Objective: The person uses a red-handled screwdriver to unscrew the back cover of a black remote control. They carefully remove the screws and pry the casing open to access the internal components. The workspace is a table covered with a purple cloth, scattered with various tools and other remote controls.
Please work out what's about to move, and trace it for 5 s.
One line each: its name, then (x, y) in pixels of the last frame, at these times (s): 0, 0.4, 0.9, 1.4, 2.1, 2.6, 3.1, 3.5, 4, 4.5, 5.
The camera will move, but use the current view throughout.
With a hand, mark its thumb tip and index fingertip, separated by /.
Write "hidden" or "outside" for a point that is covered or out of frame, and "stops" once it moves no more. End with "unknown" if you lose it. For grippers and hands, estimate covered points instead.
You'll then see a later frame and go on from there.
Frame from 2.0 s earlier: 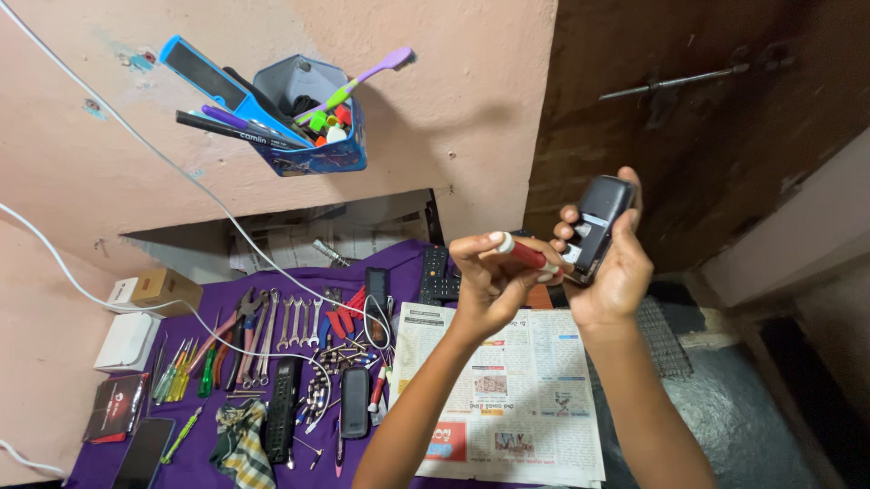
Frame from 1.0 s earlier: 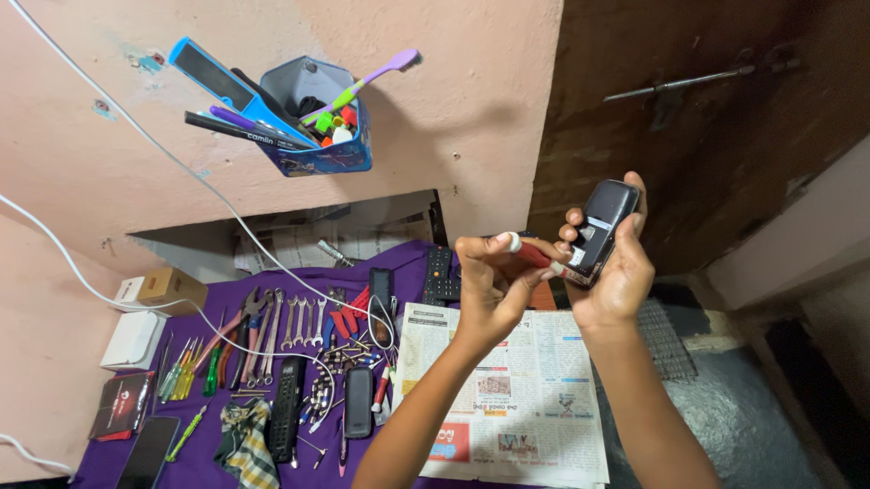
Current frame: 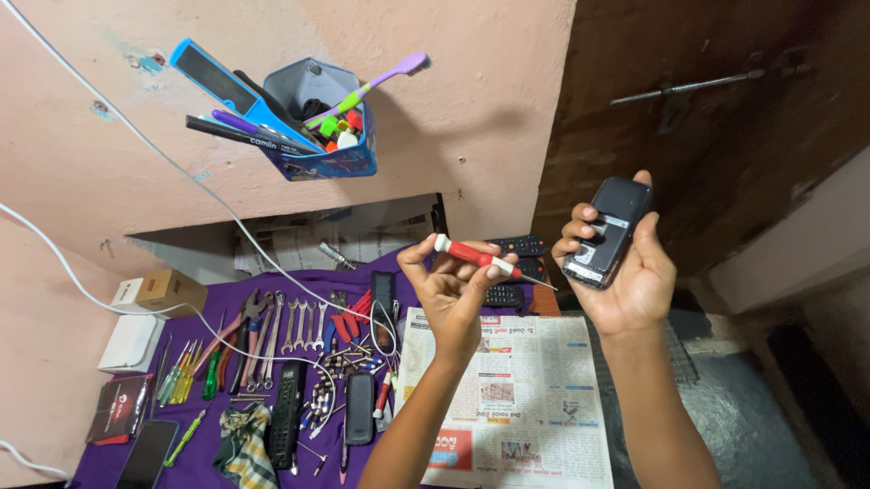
black handset with open battery compartment: (608, 232) (616, 232) (612, 234) (602, 240) (600, 241) (604, 241) (604, 241) (593, 242) (586, 239) (584, 250) (589, 248)
red-handled screwdriver: (489, 261) (501, 268) (515, 280) (526, 296) (536, 311) (540, 310) (549, 291) (560, 270) (566, 257) (570, 250) (559, 250)
left hand: (493, 266)/(443, 239) (507, 274)/(455, 246) (527, 288)/(469, 270) (542, 304)/(475, 291) (561, 306)/(527, 300) (566, 309)/(515, 313) (582, 306)/(543, 286) (572, 278)/(554, 265) (585, 284)/(556, 265) (574, 255)/(568, 240) (587, 253)/(555, 233)
right hand: (658, 209)/(642, 173) (666, 213)/(655, 173) (661, 214)/(648, 178) (631, 215)/(606, 186) (638, 216)/(614, 184) (649, 216)/(624, 179) (652, 220)/(627, 182) (636, 221)/(606, 188) (621, 220)/(599, 192) (618, 227)/(596, 201) (625, 229)/(603, 202)

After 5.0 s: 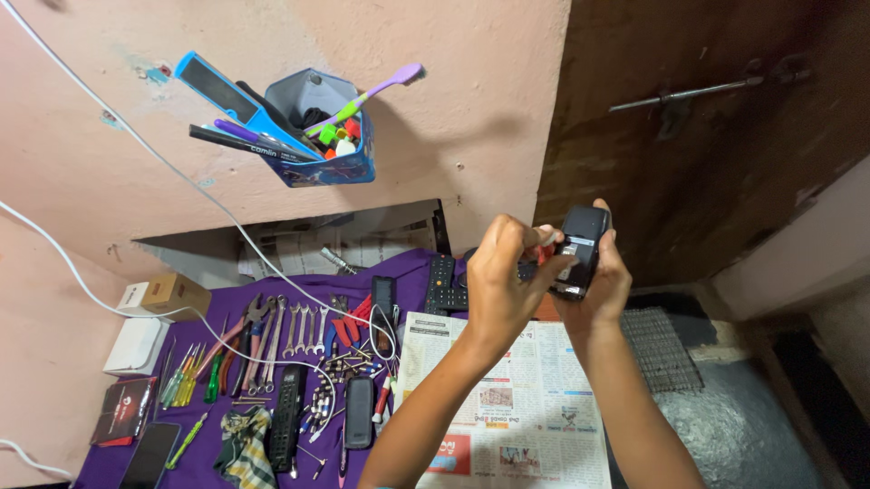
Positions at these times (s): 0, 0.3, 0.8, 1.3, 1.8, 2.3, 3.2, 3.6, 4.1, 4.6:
black handset with open battery compartment: (580, 251) (579, 250) (576, 250) (579, 247) (588, 244) (620, 239) (656, 239) (655, 241) (635, 247) (616, 256)
red-handled screwdriver: (546, 253) (555, 251) (548, 249) (554, 254) (531, 246) (490, 255) (561, 298) (571, 300) (565, 298) (559, 298)
left hand: (575, 256)/(543, 236) (562, 251)/(550, 238) (570, 252)/(542, 234) (572, 265)/(548, 239) (528, 246)/(504, 220) (491, 260)/(487, 249) (558, 321)/(559, 295) (568, 316)/(569, 297) (552, 315)/(553, 288) (558, 302)/(545, 302)
right hand: (615, 233)/(594, 207) (613, 227)/(594, 200) (610, 228)/(587, 201) (610, 222)/(584, 197) (624, 222)/(602, 195) (665, 219)/(648, 183) (712, 232)/(690, 199) (712, 234)/(690, 200) (683, 250)/(666, 206) (649, 264)/(636, 214)

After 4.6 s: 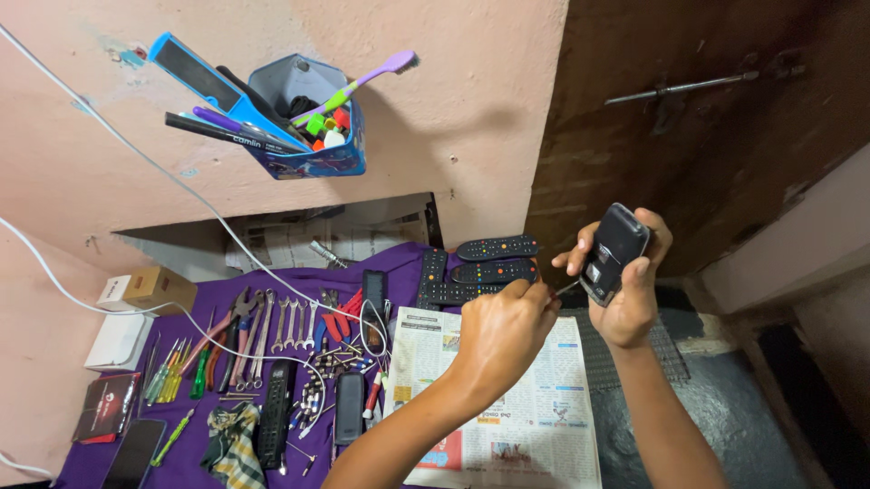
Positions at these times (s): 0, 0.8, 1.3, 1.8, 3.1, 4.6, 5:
black handset with open battery compartment: (613, 254) (568, 260) (563, 267) (578, 247) (571, 267) (581, 273) (575, 277)
red-handled screwdriver: (555, 296) (561, 310) (558, 299) (554, 287) (521, 286) (556, 305) (558, 304)
left hand: (554, 300)/(540, 300) (537, 304)/(527, 303) (530, 306)/(549, 285) (534, 311)/(557, 283) (543, 288)/(541, 260) (544, 320)/(563, 298) (552, 317)/(549, 306)
right hand: (647, 263)/(635, 212) (581, 231)/(557, 210) (577, 241)/(541, 214) (652, 208)/(549, 207) (629, 227)/(560, 242) (625, 218)/(560, 234) (598, 229)/(549, 242)

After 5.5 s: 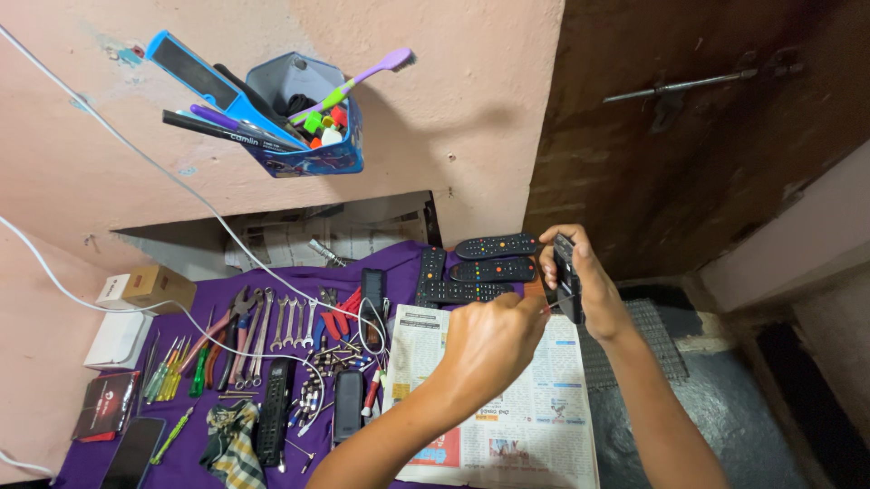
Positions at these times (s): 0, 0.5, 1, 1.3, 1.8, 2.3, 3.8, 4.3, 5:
black handset with open battery compartment: (568, 278) (570, 282) (569, 280) (569, 281) (566, 270) (585, 269) (572, 288) stops
red-handled screwdriver: (548, 308) (558, 304) (556, 306) (547, 311) (536, 311) (535, 321) (551, 308) (557, 318) (562, 314)
left hand: (546, 314)/(531, 314) (532, 322)/(544, 290) (532, 321)/(540, 294) (547, 324)/(536, 304) (538, 306)/(531, 328) (535, 301)/(556, 327) (530, 326)/(537, 315) (545, 329)/(548, 319) (541, 328)/(549, 313)
right hand: (579, 241)/(544, 242) (585, 230)/(540, 246) (581, 234)/(545, 244) (586, 229)/(539, 246) (575, 249)/(548, 238) (619, 280)/(575, 236) (609, 222)/(547, 245) (612, 234)/(546, 249) (606, 248)/(551, 245)

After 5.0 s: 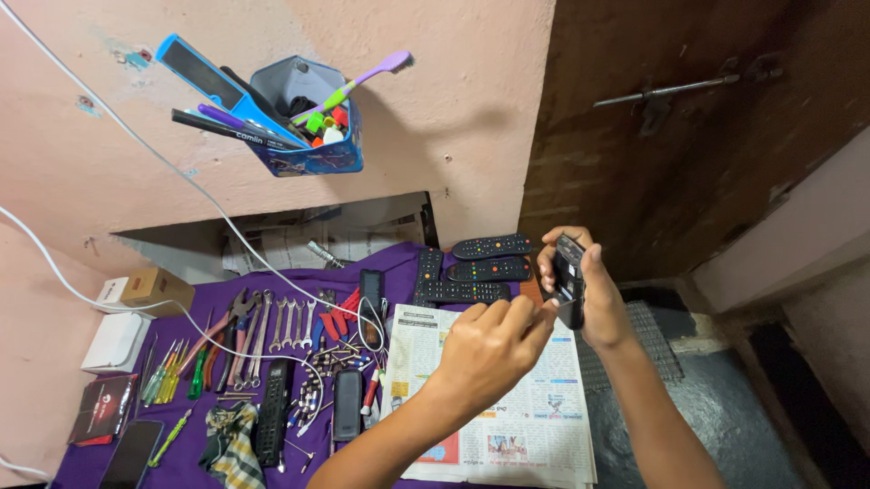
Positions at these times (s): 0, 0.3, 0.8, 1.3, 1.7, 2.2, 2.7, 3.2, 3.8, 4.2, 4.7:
red-handled screwdriver: (559, 307) (556, 311) (556, 305) (559, 300) (547, 298) (545, 294) (546, 293) (527, 306) (550, 293) (538, 297) (526, 303)
left hand: (538, 321)/(546, 306) (547, 329)/(544, 300) (530, 322)/(547, 296) (554, 316)/(543, 302) (534, 309)/(539, 291) (527, 306)/(532, 292) (525, 308)/(526, 294) (528, 314)/(535, 295) (526, 305)/(529, 287) (528, 309)/(532, 289) (530, 303)/(535, 292)
right hand: (600, 244)/(548, 242) (608, 247)/(558, 239) (598, 233)/(545, 241) (598, 230)/(547, 239) (591, 230)/(546, 235) (580, 225)/(534, 241) (571, 227)/(528, 246) (570, 229)/(529, 247) (568, 229)/(531, 250) (573, 226)/(535, 243) (571, 229)/(538, 244)

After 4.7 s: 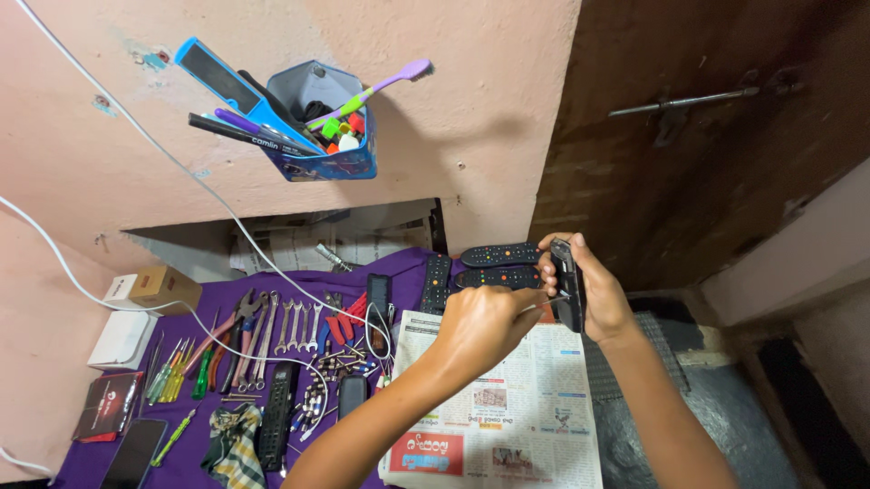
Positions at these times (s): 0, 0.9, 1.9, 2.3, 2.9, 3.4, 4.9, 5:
red-handled screwdriver: (533, 308) (557, 302) (549, 303) (558, 305) (552, 301) (558, 301) stops

